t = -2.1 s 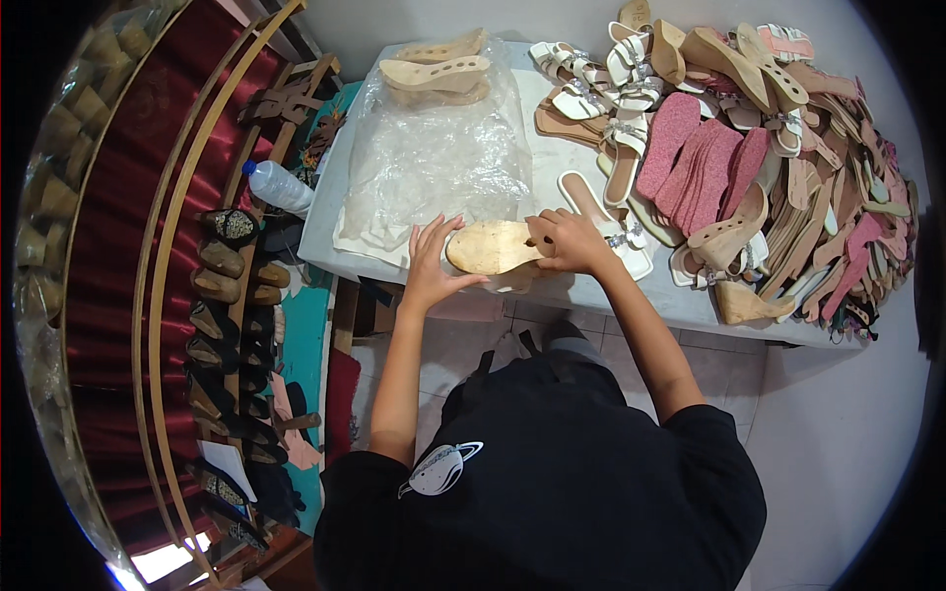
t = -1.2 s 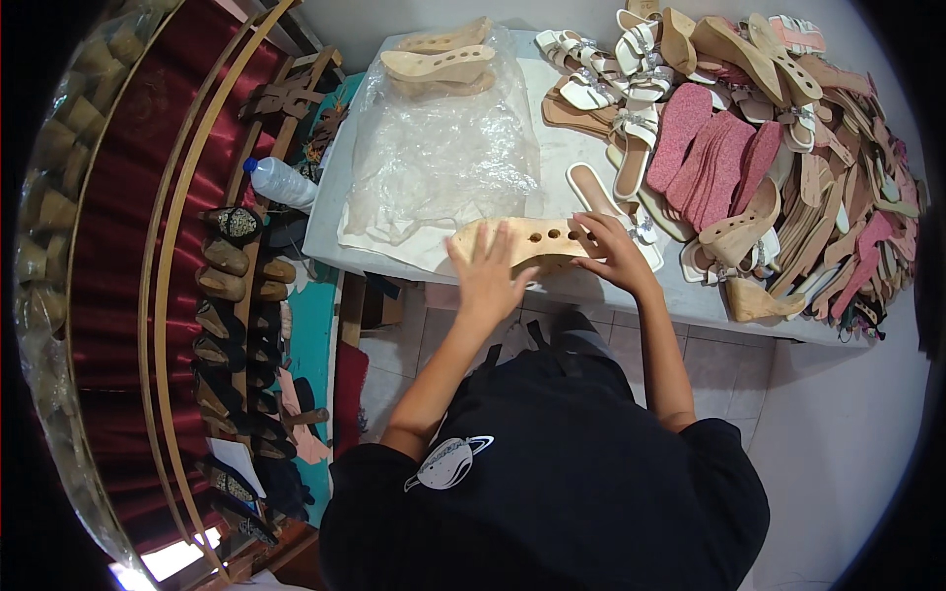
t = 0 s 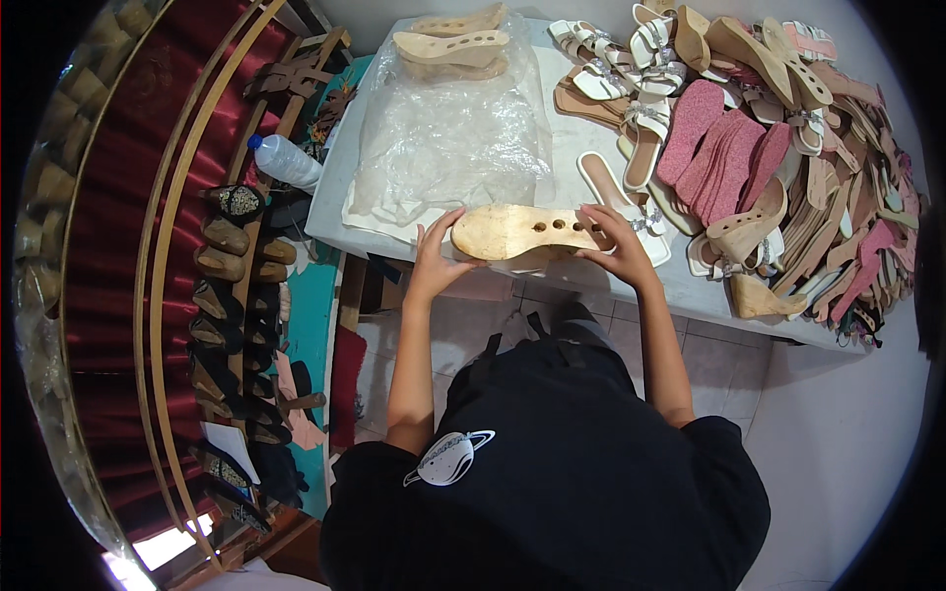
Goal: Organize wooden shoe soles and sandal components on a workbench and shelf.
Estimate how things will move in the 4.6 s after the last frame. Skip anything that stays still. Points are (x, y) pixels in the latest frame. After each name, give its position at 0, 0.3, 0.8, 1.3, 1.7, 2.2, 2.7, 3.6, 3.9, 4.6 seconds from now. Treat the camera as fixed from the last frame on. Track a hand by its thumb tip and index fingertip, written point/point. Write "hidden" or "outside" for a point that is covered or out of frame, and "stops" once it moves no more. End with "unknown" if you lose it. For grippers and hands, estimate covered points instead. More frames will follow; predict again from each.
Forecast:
stacked pair of wooden soles: (525, 233) (520, 234) (525, 232) (518, 235) (492, 244) (471, 245) (466, 234) (470, 231) (473, 203) (493, 184)
left hand: (485, 268)/(459, 211) (483, 269)/(459, 209) (495, 260)/(462, 196) (489, 262)/(451, 201) (460, 270)/(419, 215) (437, 269)/(399, 218) (427, 255)/(401, 203) (389, 150)/(387, 146) (383, 140)/(381, 133) (376, 149)/(375, 142)
right hand: (580, 257)/(583, 211) (573, 259)/(577, 209) (586, 270)/(604, 203) (569, 271)/(581, 213) (549, 280)/(552, 211) (532, 280)/(539, 210) (521, 267)/(546, 209) (519, 268)/(547, 214) (510, 250)/(549, 209) (515, 244)/(562, 216)

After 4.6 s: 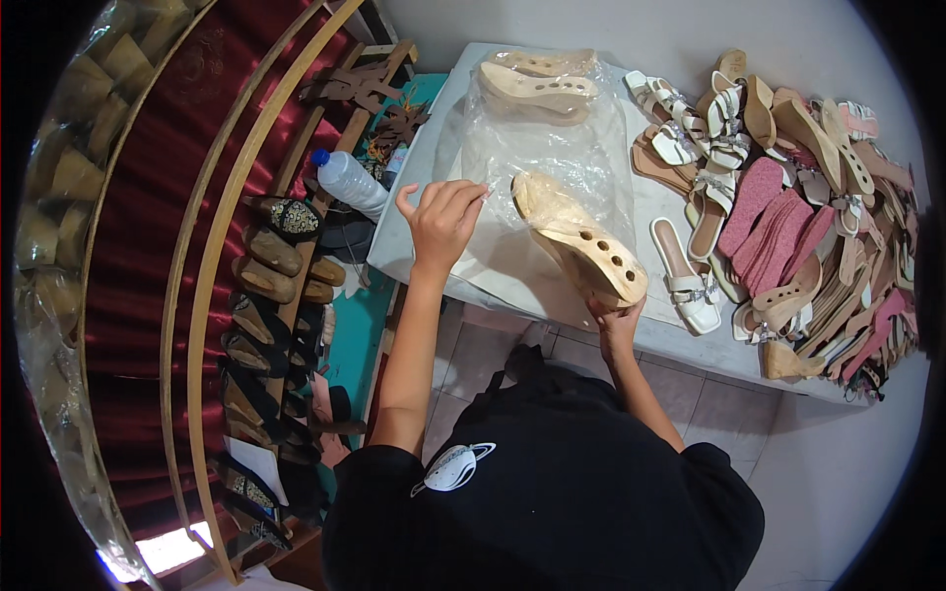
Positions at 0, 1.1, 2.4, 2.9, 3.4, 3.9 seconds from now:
stacked pair of wooden soles: (573, 239) (545, 176) (542, 129) (543, 126) (540, 122) (546, 117)
left hand: (481, 199)/(483, 193) (509, 205)/(510, 198) (550, 273)/(551, 253) (558, 260)/(562, 249) (537, 197)/(518, 160) (544, 194)/(500, 151)
right hand: (591, 303)/(632, 277) (559, 236)/(602, 215) (580, 177)/(609, 159) (579, 174)/(611, 152) (583, 163)/(612, 138) (584, 161)/(609, 144)

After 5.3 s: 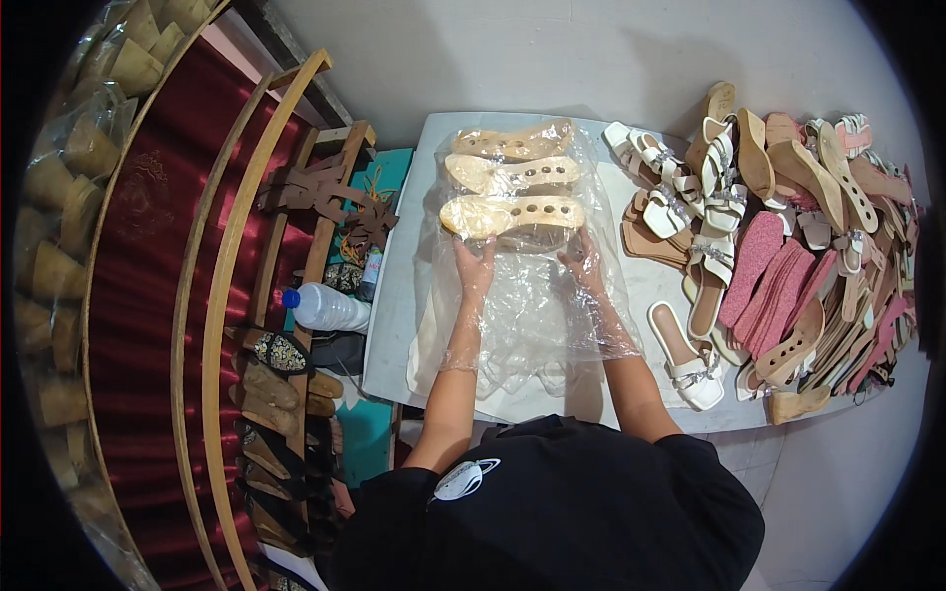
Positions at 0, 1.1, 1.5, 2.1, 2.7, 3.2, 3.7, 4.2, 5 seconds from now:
clear plastic bag: (522, 248) (522, 273) stops
tan wooden wedge sole with holes: (806, 176) (806, 176) (806, 176) (806, 176) (806, 176) (803, 167) (803, 164) (662, 331) (630, 365)
pale wooden wedge sole with holes: (844, 179) (844, 179) (844, 179) (844, 179) (844, 179) (846, 177) (845, 180) (730, 259) (670, 297)
left hand: (494, 237)/(467, 224) (555, 339)/(530, 301) (576, 390)/(569, 356) (698, 372)/(690, 368) (804, 239)/(817, 214) (812, 190)/(827, 181) (813, 165)/(805, 146) (653, 295)/(638, 275) (619, 334)/(612, 307)
right hand: (559, 257)/(580, 222) (558, 325)/(569, 283) (585, 381)/(580, 354) (702, 373)/(705, 373) (816, 280)/(823, 265) (850, 216)/(865, 199) (847, 231)/(861, 219) (748, 315)/(760, 296) (668, 411)/(684, 377)

